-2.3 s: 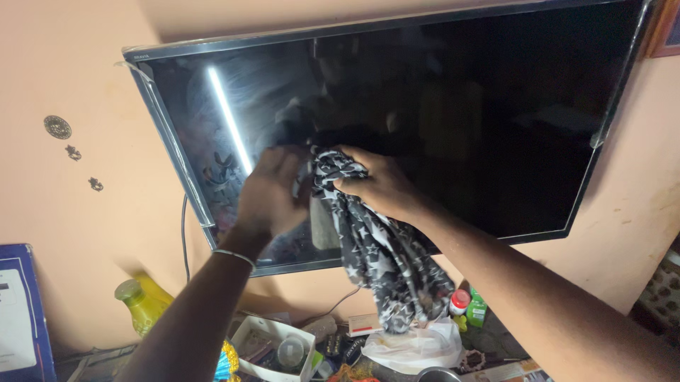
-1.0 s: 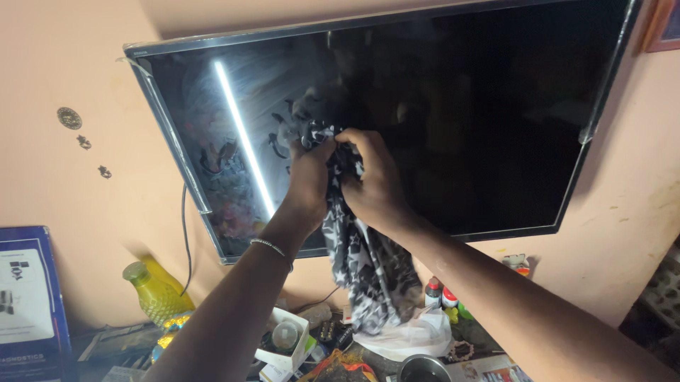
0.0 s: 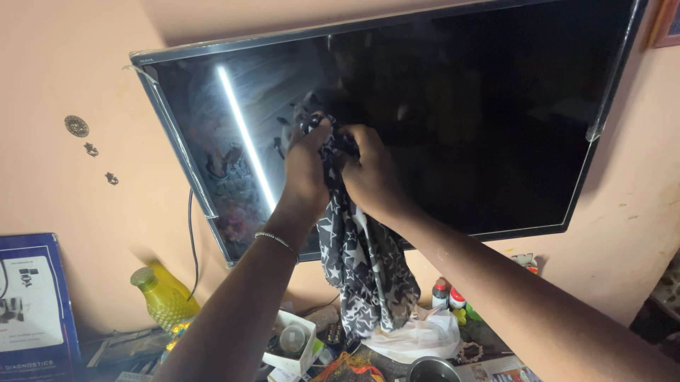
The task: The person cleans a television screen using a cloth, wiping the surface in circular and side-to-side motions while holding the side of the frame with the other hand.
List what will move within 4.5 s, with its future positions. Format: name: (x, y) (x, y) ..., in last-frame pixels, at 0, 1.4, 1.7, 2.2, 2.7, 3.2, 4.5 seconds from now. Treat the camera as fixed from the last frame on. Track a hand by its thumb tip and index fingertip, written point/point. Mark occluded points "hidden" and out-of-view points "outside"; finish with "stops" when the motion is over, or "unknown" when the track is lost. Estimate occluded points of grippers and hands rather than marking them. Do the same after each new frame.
black cloth with white stars: (361, 244) (367, 234) (380, 231) (392, 199) (390, 170) (351, 148) (315, 178)
left hand: (323, 125)/(323, 114) (323, 134)/(327, 134) (324, 139)/(326, 141) (301, 134)/(283, 118) (196, 124)/(156, 109) (178, 133)/(175, 121) (191, 147)/(181, 122)
right hand: (342, 157)/(342, 132) (333, 161)/(342, 120) (338, 161)/(342, 123) (376, 123)/(380, 85) (374, 75)/(383, 28) (258, 110)/(262, 75) (245, 191)/(221, 191)

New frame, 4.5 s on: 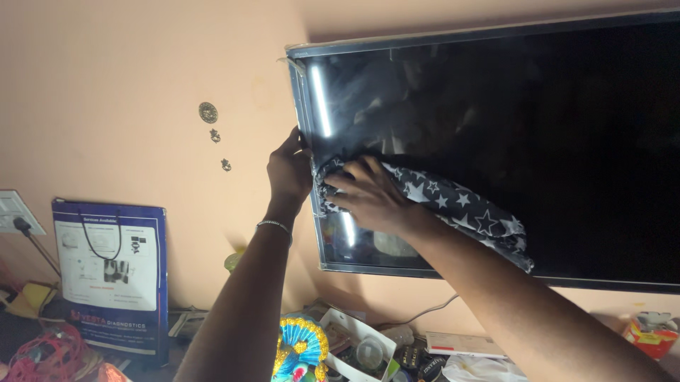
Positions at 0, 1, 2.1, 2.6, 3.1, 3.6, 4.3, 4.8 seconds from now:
black cloth with white stars: (430, 199) (426, 206) (412, 197) (378, 201) (425, 197) (511, 199) (673, 199) outside
left hand: (307, 150)/(301, 124) (302, 156)/(302, 131) (304, 155)/(298, 126) (301, 156)/(304, 139) (302, 161)/(304, 143) (351, 128)/(336, 73) (409, 126)/(388, 82) (395, 146)/(361, 149)
right hand: (352, 202)/(329, 199) (346, 218)/(332, 208) (345, 168)/(325, 151) (341, 103)/(320, 74) (387, 106)/(387, 54) (471, 101)/(482, 44) (643, 88)/outside outside

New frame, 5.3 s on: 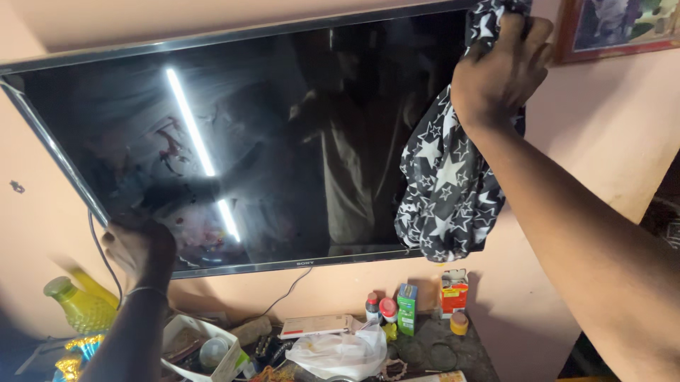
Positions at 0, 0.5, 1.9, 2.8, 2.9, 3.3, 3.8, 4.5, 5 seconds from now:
black cloth with white stars: (452, 159) (390, 170) (232, 212) (199, 199) (200, 169) (234, 227) (206, 191) (253, 194) (239, 185)
left hand: (145, 221)/(124, 222) (90, 186)/(60, 185) (116, 188)/(117, 174) (112, 190)/(119, 172) (113, 190)/(120, 172) (116, 190)/(122, 177) (114, 189)/(120, 178) (112, 198)/(122, 186) (115, 193)/(116, 177)
right hand: (486, 53)/(503, 24) (422, 65)/(437, 47) (151, 220)/(135, 212) (104, 121)/(75, 110) (118, 154)/(88, 142) (163, 236)/(157, 230) (129, 100)/(109, 86) (182, 204)/(164, 202) (172, 117)/(140, 108)

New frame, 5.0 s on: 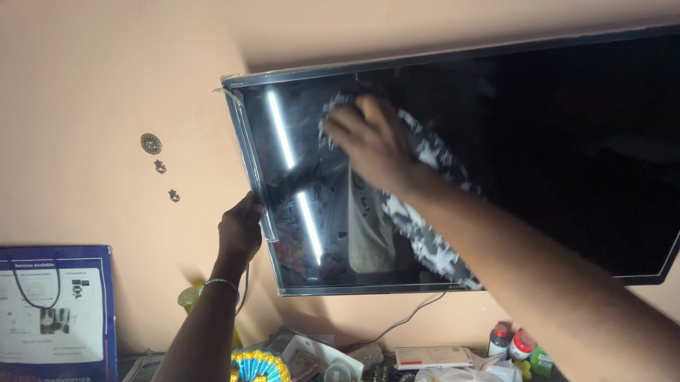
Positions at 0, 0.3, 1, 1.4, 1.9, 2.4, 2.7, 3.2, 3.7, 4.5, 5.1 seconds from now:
black cloth with white stars: (416, 202) (418, 223) (402, 251) (446, 227) (430, 255) (471, 211) (508, 227) (540, 239) (593, 216) (635, 256) (636, 227)
left hand: (259, 205)/(257, 190) (260, 208)/(262, 193) (258, 209)/(257, 195) (258, 211)/(257, 197) (255, 212)/(256, 200) (252, 214)/(251, 203) (234, 191)/(230, 193) (416, 125)/(396, 57) (431, 127)/(413, 60) (413, 138)/(404, 60) (417, 130)/(404, 62)
right hand: (353, 133)/(328, 123) (340, 231)/(324, 225) (335, 192)/(321, 176) (386, 153)/(372, 131) (366, 215)/(348, 204) (469, 107)/(489, 80) (448, 148)/(450, 122) (500, 140)/(503, 123) (563, 112)/(575, 83) (565, 173)/(556, 155) (634, 132)/(659, 104)

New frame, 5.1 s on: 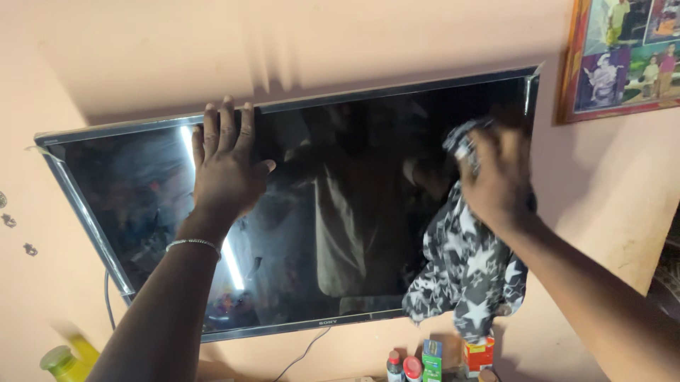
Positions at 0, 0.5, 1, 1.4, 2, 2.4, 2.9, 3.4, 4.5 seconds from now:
black cloth with white stars: (467, 244) (486, 244) (475, 274) (439, 253) (290, 334) (237, 374) outside (280, 355) (243, 238)
left hand: (273, 165)/(245, 103) (276, 166)/(249, 106) (278, 165)/(253, 106) (277, 167)/(251, 106) (199, 147)/(193, 134) (113, 190)/(134, 199) (127, 235)/(148, 245) (214, 323)/(219, 308) (110, 219)/(114, 207)
right hand: (462, 159)/(469, 136) (485, 155)/(501, 133) (471, 194)/(479, 165) (477, 148)/(496, 136) (238, 265)/(233, 260) (165, 303)/(177, 291) (144, 333)/(152, 312) (222, 288)/(239, 286) (213, 136)/(217, 123)

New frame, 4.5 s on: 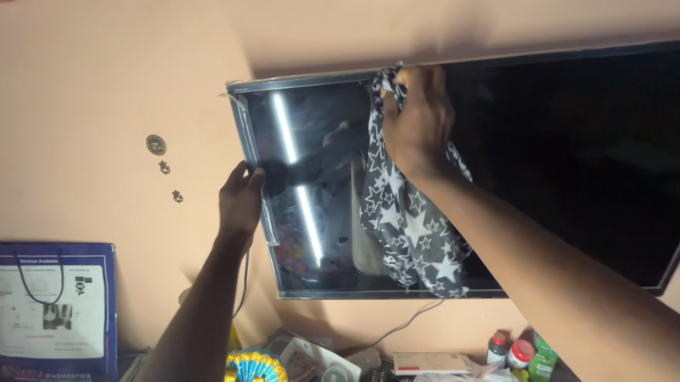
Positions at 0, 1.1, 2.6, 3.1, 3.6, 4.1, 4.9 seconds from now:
black cloth with white stars: (406, 202) (388, 257) (443, 232) (456, 225) (355, 211) (319, 160) (334, 157)
left hand: (259, 173)/(257, 162) (255, 169)/(262, 153) (253, 171)/(263, 163) (253, 171)/(270, 174) (346, 216)/(304, 169) (283, 146)/(283, 135) (350, 149)/(318, 118)
right hand: (386, 93)/(403, 78) (307, 273)/(295, 272) (372, 242)/(351, 242) (406, 151)/(423, 112) (358, 155)/(381, 130) (359, 132)/(360, 105) (350, 156)/(346, 123)

